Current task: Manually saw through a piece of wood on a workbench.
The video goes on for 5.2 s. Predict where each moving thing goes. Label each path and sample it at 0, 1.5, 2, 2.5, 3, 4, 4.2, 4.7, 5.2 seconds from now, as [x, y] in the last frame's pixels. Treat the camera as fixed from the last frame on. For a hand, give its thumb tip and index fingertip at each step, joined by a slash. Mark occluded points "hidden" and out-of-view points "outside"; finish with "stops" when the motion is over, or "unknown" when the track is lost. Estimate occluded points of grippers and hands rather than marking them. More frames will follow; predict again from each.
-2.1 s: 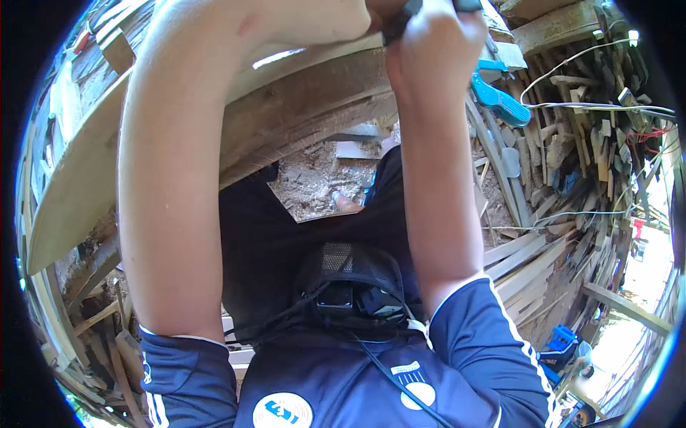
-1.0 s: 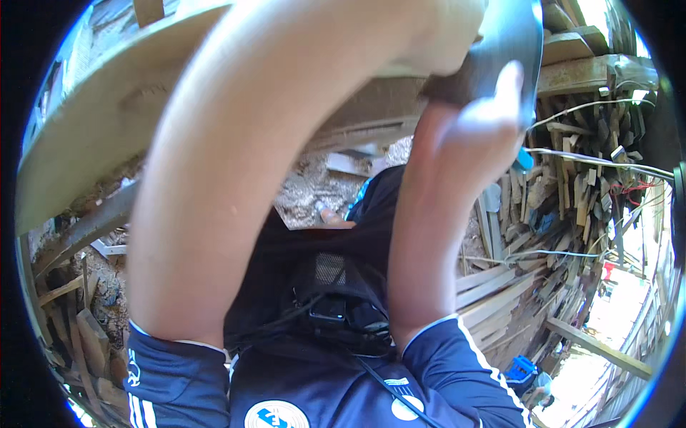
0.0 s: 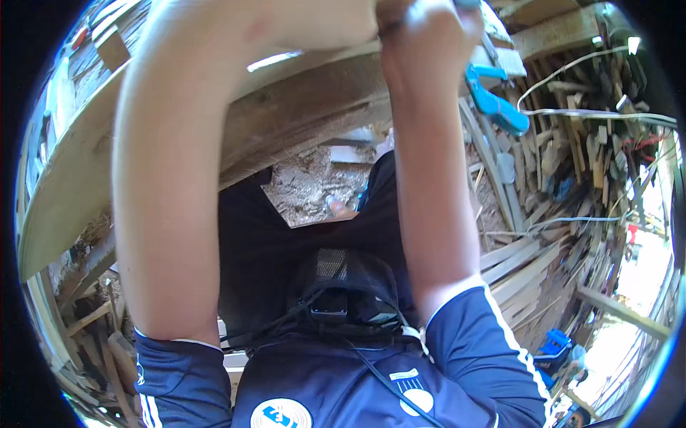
thin slotted wooden board: [99, 144] [95, 151] [105, 128] [215, 83] [218, 70] [186, 91] [171, 96] [109, 126] [132, 110]
wide steel saw blade: [418, 9] [436, 16] [435, 52] [473, 99] [475, 62] outside stops
teal hacksaw: [488, 91] [488, 91] [488, 91] [488, 91] [488, 91] [490, 76] [473, 69] [471, 106] [488, 71]
left hand: [357, 24]/[342, 36] [354, 18]/[334, 22] [329, 11]/[317, 18] [336, 26]/[316, 27] [345, 30]/[316, 30] [325, 22]/outside [270, 42]/[239, 21] [263, 55]/[229, 21] [286, 42]/[244, 7]
right hand: [425, 28]/[430, 8] [459, 47]/[461, 34] [450, 26]/[438, 0] [536, 178]/[523, 150] [564, 128]/[530, 85] [501, 178]/[497, 178] [495, 214]/[480, 212] [465, 273]/[456, 267] [480, 200]/[469, 207]

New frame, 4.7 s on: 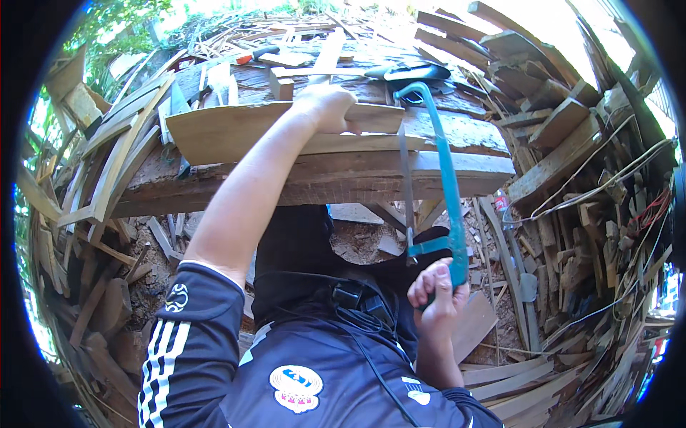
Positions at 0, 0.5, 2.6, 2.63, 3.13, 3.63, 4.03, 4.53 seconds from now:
thin slotted wooden board: [263, 126] [277, 128] [284, 128] [285, 127] [288, 124] [292, 122] [289, 126] [289, 127]
teal hacksaw: [445, 166] [451, 150] [428, 103] [430, 106] [425, 126] [420, 126] [425, 123] [445, 135]
left hand: [358, 135]/[344, 111] [370, 132]/[353, 106] [370, 131]/[356, 107] [370, 131]/[356, 106] [370, 128]/[355, 108] [374, 126]/[358, 104] [372, 132]/[358, 108] [370, 134]/[356, 110]
right hand: [443, 267]/[439, 268] [454, 222]/[449, 228] [425, 160]/[423, 169] [425, 153]/[423, 162] [428, 189]/[426, 201] [430, 185]/[433, 197] [441, 168]/[443, 192] [456, 188]/[454, 209]

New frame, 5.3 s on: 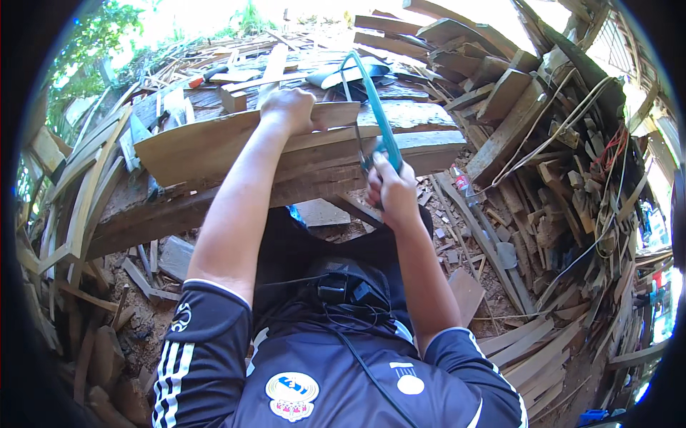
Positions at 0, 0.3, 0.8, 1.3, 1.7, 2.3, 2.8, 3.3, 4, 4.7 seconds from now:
teal hacksaw: [377, 109] [383, 97] [384, 106] [385, 115] [380, 101] [395, 144] [396, 130] [385, 104] [393, 132] [389, 98]
left hand: [325, 131]/[302, 113] [325, 129]/[306, 111] [324, 130]/[308, 109] [328, 131]/[309, 111] [326, 129]/[309, 110] [333, 129]/[312, 106] [331, 129]/[312, 109] [334, 128]/[314, 106] [335, 127]/[312, 106] [336, 131]/[317, 111]
right hand: [379, 154]/[380, 170] [386, 141]/[385, 158] [385, 149]/[384, 167] [397, 169]/[400, 187] [388, 146]/[390, 161] [405, 220]/[407, 228] [405, 190]/[407, 198] [388, 157]/[389, 162] [394, 186]/[398, 192] [390, 145]/[392, 154]

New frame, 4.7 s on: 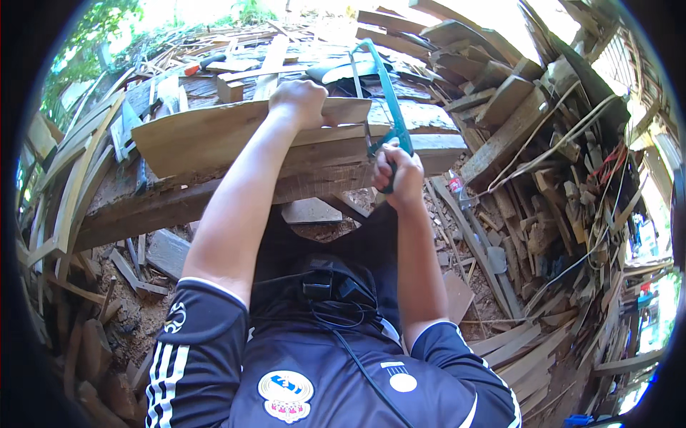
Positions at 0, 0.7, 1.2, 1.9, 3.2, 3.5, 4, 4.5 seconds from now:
thin slotted wooden board: [247, 128] [250, 121] [234, 124] [223, 132] [231, 112] [230, 121] [208, 119] [236, 114]
teal hacksaw: [390, 96] [394, 120] [390, 102] [395, 128] [422, 130] [431, 151] [419, 133] [412, 141]
left hand: [332, 128]/[313, 105] [333, 124]/[313, 99] [338, 124]/[312, 99] [321, 124]/[323, 99] [355, 124]/[335, 98] [359, 124]/[341, 101] [352, 128]/[326, 106] [354, 128]/[340, 103]
right hand: [388, 145]/[390, 155] [401, 189]/[402, 199] [383, 153]/[389, 165] [384, 159]/[388, 175] [431, 157]/[421, 161] [441, 187]/[430, 195] [418, 136]/[413, 150] [412, 170]/[408, 179]

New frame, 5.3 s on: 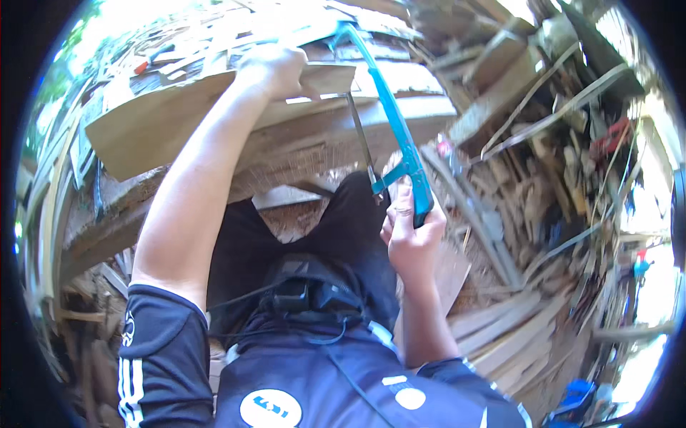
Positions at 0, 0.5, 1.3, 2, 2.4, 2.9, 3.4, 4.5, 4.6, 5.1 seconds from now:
thin slotted wooden board: [209, 102] [201, 101] [206, 97] [217, 104] [219, 106] [217, 107] [247, 108] [239, 99] [245, 90] [238, 42]
teal hacksaw: [393, 118] [393, 112] [373, 61] [404, 124] [391, 90] [403, 114] [433, 68] [415, 146] [417, 143] [441, 146]
left hand: [314, 94]/[287, 69] [309, 90]/[285, 66] [322, 85]/[295, 64] [311, 88]/[286, 69] [322, 89]/[296, 73] [325, 93]/[297, 76] [291, 110]/[295, 71] [275, 94]/[273, 62] [277, 85]/[278, 54] [252, 24]/outside
right hand: [391, 160]/[386, 152] [411, 137]/[399, 142] [400, 157]/[399, 154] [406, 179]/[402, 172] [404, 175]/[406, 168] [405, 169]/[399, 176] [437, 130]/[427, 144] [382, 248]/[376, 265] [378, 249]/[373, 265] [387, 246]/[382, 263]

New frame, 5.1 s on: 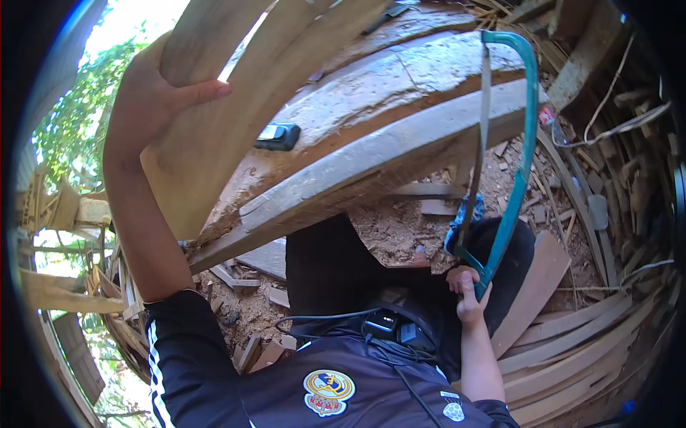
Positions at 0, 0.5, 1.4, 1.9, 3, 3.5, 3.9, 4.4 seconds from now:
thin slotted wooden board: [230, 107] [344, 86] [379, 92] [369, 96] [385, 98] [400, 98] [405, 102] [410, 110]
teal hacksaw: [528, 144] [534, 153] [590, 194] [575, 192] [573, 113] [572, 78] [546, 59] [553, 61]
left hand: [230, 86]/[212, 45] [386, 64]/[372, 20] [424, 56]/[410, 34] [442, 72]/[414, 51] [405, 61]/[415, 63] [443, 63]/[439, 41] [442, 72]/[428, 51] [435, 74]/[426, 58]
right hand: [464, 270]/[458, 286] [481, 277]/[468, 294] [536, 309]/[530, 312] [551, 330]/[539, 327] [588, 210]/[570, 207] [600, 220]/[591, 195] [582, 125]/[571, 128] [579, 142]/[589, 127]

